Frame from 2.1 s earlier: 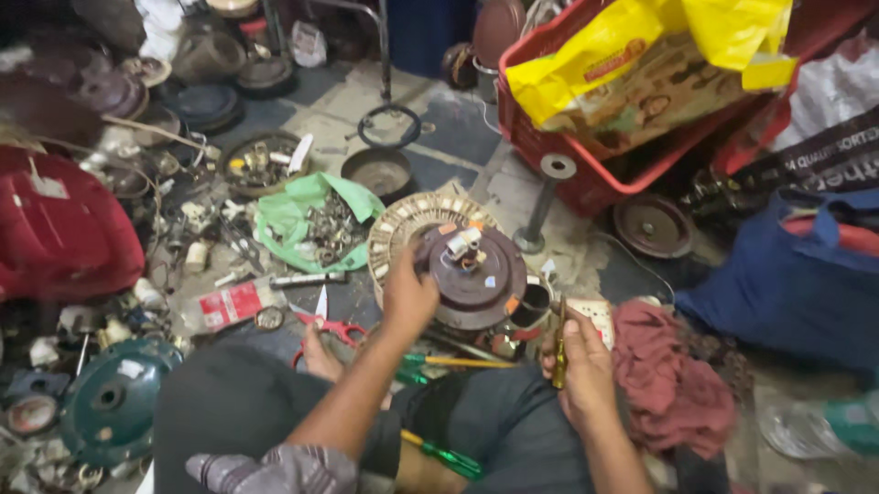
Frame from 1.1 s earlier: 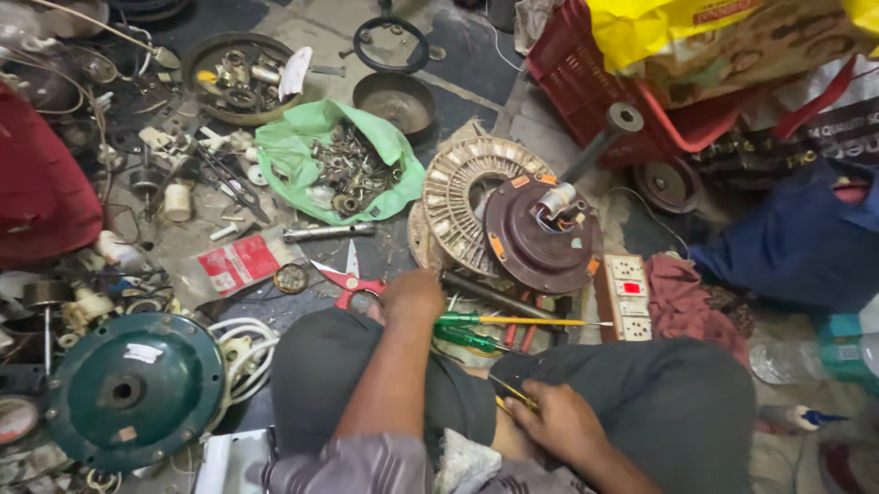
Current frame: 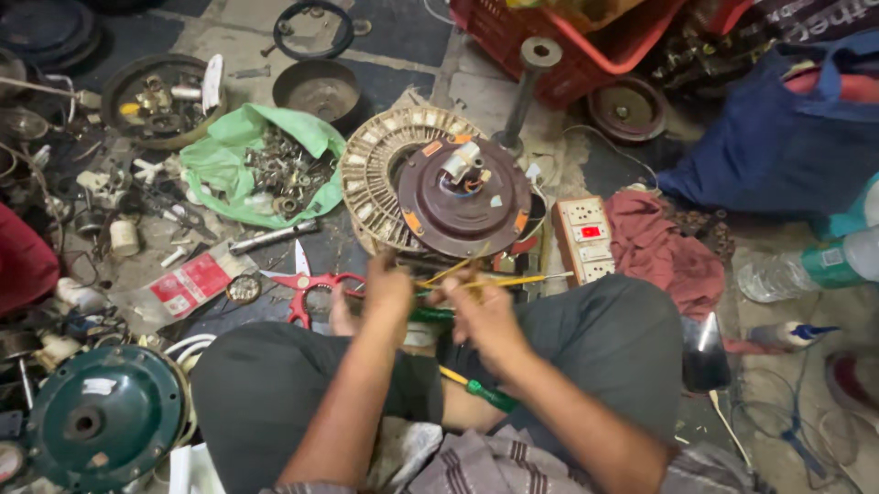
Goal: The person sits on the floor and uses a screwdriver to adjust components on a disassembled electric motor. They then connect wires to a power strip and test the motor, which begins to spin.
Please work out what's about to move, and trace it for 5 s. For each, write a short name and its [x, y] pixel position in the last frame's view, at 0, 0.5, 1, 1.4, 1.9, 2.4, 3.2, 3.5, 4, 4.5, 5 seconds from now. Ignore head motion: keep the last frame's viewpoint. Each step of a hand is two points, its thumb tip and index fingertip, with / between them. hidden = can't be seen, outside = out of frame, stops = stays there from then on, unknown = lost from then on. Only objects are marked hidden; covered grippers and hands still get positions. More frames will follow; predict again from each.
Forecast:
small yellow tester screwdriver: [470, 288] [450, 374] [503, 248] [498, 243] [503, 254] [532, 201] [556, 157] [560, 208] [561, 207] [563, 206] [618, 160]
yellow twin test wire: [419, 281] [383, 227] [408, 261] [428, 262] [443, 269] [401, 253] [306, 195] [308, 193] [313, 192] stops
left hand: [402, 247]/[385, 235] [377, 255]/[381, 241] [412, 268]/[413, 271] [417, 269]/[427, 270] [430, 277]/[436, 278] [392, 258]/[401, 262] [308, 213]/[309, 200] [316, 205]/[316, 194] stops
right hand: [450, 283]/[445, 283] [463, 384]/[461, 382] [474, 256]/[473, 239] [469, 247]/[468, 247] [485, 253]/[486, 231] [536, 219]/[533, 222] [541, 157]/[548, 153] [550, 221]/[548, 225] [532, 246]/[535, 260] [556, 200]/[565, 211] [591, 162]/[590, 174]

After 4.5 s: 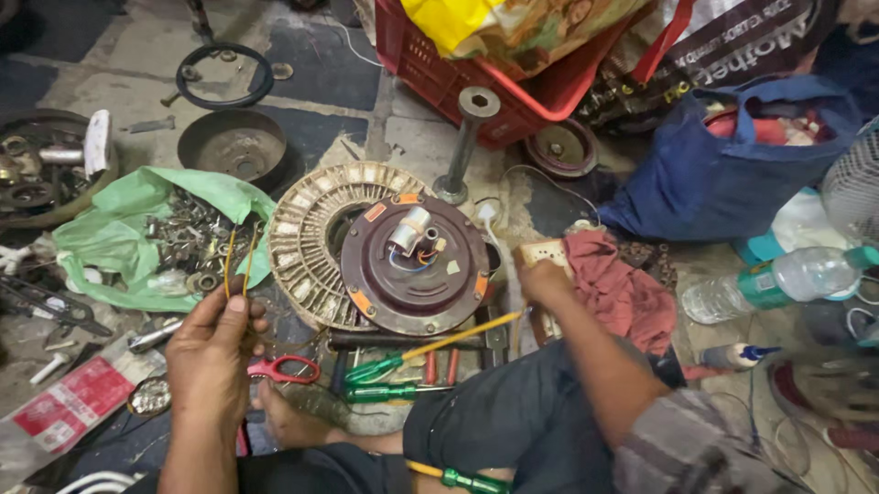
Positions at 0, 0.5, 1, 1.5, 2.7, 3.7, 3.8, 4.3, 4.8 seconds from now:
small yellow tester screwdriver: [521, 259] [572, 213] [685, 348] hidden [636, 362] [580, 225] [574, 224] [555, 241] [532, 230]
yellow twin test wire: [238, 274] [237, 279] [251, 277] [211, 341] [226, 339] [217, 284] [227, 276] [266, 290] [211, 294]
left hand: [241, 294]/[242, 277] [239, 298]/[241, 283] [248, 293]/[250, 277] [235, 336]/[237, 322] [244, 329]/[247, 319] [224, 307]/[222, 290] [232, 303]/[231, 289] [253, 310]/[259, 307] [219, 314]/[234, 328]
right hand: [513, 254]/[522, 264] [545, 216]/[546, 227] [664, 343]/[656, 330] [569, 450]/[576, 409] [633, 397]/[639, 372] [556, 224]/[571, 220] [550, 226]/[565, 224] [530, 251]/[549, 229] [513, 240]/[510, 214]

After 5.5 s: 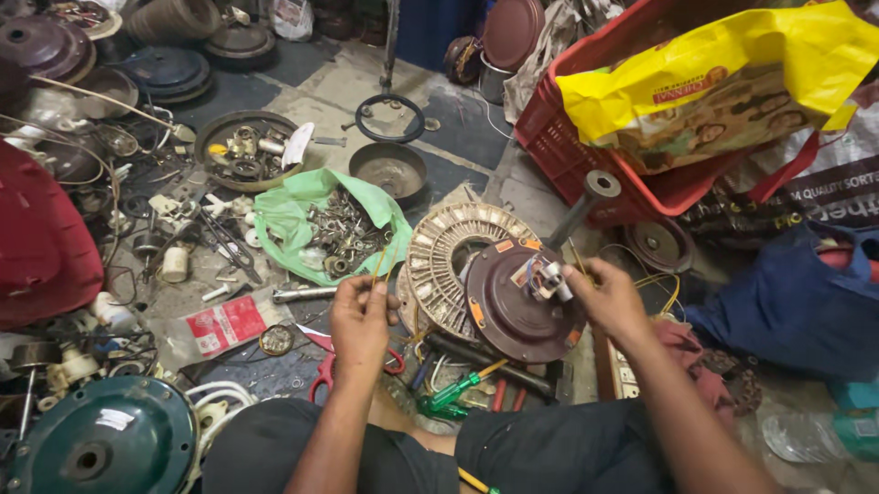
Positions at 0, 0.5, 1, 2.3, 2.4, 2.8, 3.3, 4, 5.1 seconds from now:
maroon ceiling fan motor: [526, 301] [526, 298] [526, 298] [525, 299] [528, 299] [530, 302] [573, 338] [566, 343] [560, 345]
small yellow tester screwdriver: [581, 266] [592, 294] [574, 292] [557, 292] [557, 291] [559, 300] [624, 327] [625, 334] [612, 334]
yellow twin test wire: [380, 272] [385, 271] [398, 278] [490, 288] [481, 263] [493, 288] [546, 321] [537, 322] [543, 328]
left hand: [384, 281]/[380, 279] [384, 288]/[380, 281] [393, 293]/[390, 290] [464, 298]/[473, 260] [467, 294]/[470, 260] [476, 293]/[474, 284] [527, 323]/[518, 318] [520, 328]/[511, 327] [530, 341]/[524, 337]
right hand: [563, 269]/[563, 271] [595, 308]/[594, 283] [582, 300]/[582, 295] [574, 287]/[559, 321] [573, 287]/[559, 321] [572, 297]/[556, 327] [648, 329]/[627, 367] [648, 327]/[632, 371] [634, 332]/[617, 371]

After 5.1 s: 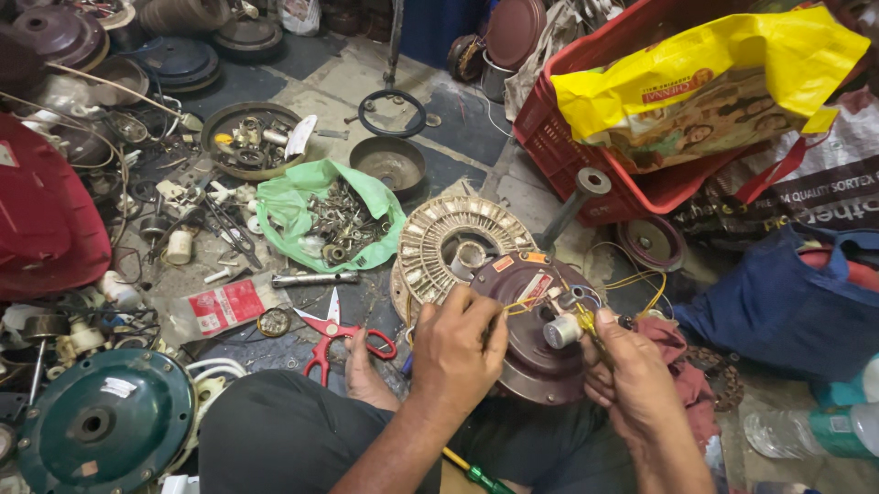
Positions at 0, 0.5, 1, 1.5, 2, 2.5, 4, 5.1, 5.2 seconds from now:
small yellow tester screwdriver: [585, 318] [575, 321] [565, 320] [565, 327] [565, 328] [563, 328] [568, 328] [562, 334] [562, 334]
yellow twin test wire: [516, 307] [507, 311] [499, 308] [503, 306] [503, 308] [502, 308] [510, 310] stops
left hand: [504, 319]/[498, 315] [483, 326]/[487, 308] [476, 322]/[480, 305] [481, 319]/[482, 306] [481, 320]/[483, 307] [482, 320]/[482, 308] [491, 323]/[492, 310] [486, 333]/[490, 316] [484, 334]/[490, 317]
right hand: [606, 316]/[588, 353] [594, 317]/[589, 355] [585, 316]/[569, 348] [584, 320]/[568, 357] [584, 323]/[567, 356] [582, 323]/[567, 357] [588, 324]/[573, 360] [580, 329]/[568, 363] [579, 329]/[566, 364]

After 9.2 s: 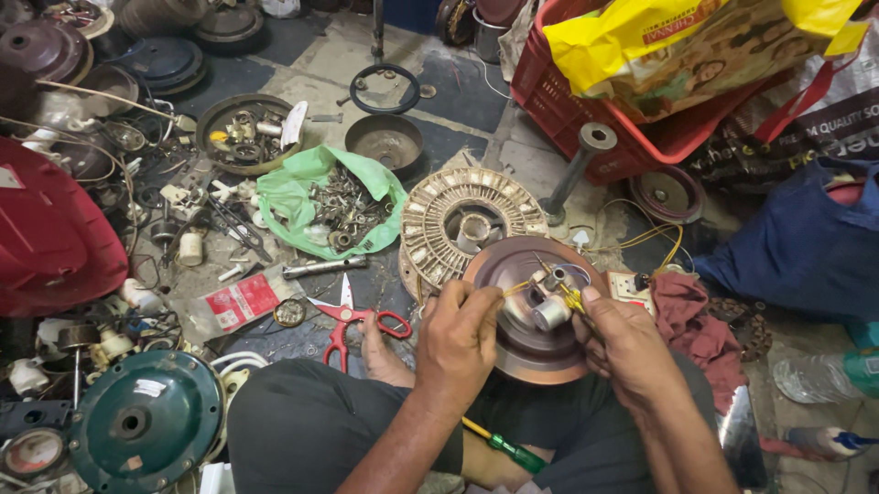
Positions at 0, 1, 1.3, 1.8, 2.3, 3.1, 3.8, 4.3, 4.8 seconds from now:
maroon ceiling fan motor: [536, 309] [533, 312] [531, 314] [531, 314] [531, 313] [509, 259] [475, 220] [475, 229] [478, 231]
small yellow tester screwdriver: [573, 299] [570, 301] [568, 303] [567, 303] [567, 302] [540, 247] [510, 203] [506, 213] [515, 223]
yellow twin test wire: [515, 290] [513, 290] [511, 292] [511, 293] [510, 292] [399, 214] [404, 193] [398, 197] [400, 201]
left hand: [493, 310]/[498, 291] [491, 310]/[495, 292] [492, 311]/[494, 294] [491, 311]/[494, 294] [490, 311]/[494, 294] [393, 226]/[398, 224] [405, 207]/[410, 201] [402, 213]/[406, 207] [400, 216]/[404, 210]
right hand: [591, 293]/[583, 329] [588, 296]/[578, 332] [585, 298]/[577, 334] [585, 298]/[575, 332] [585, 297]/[579, 335] [556, 241]/[553, 273] [523, 196]/[519, 225] [514, 213]/[511, 243] [582, 259]/[590, 264]

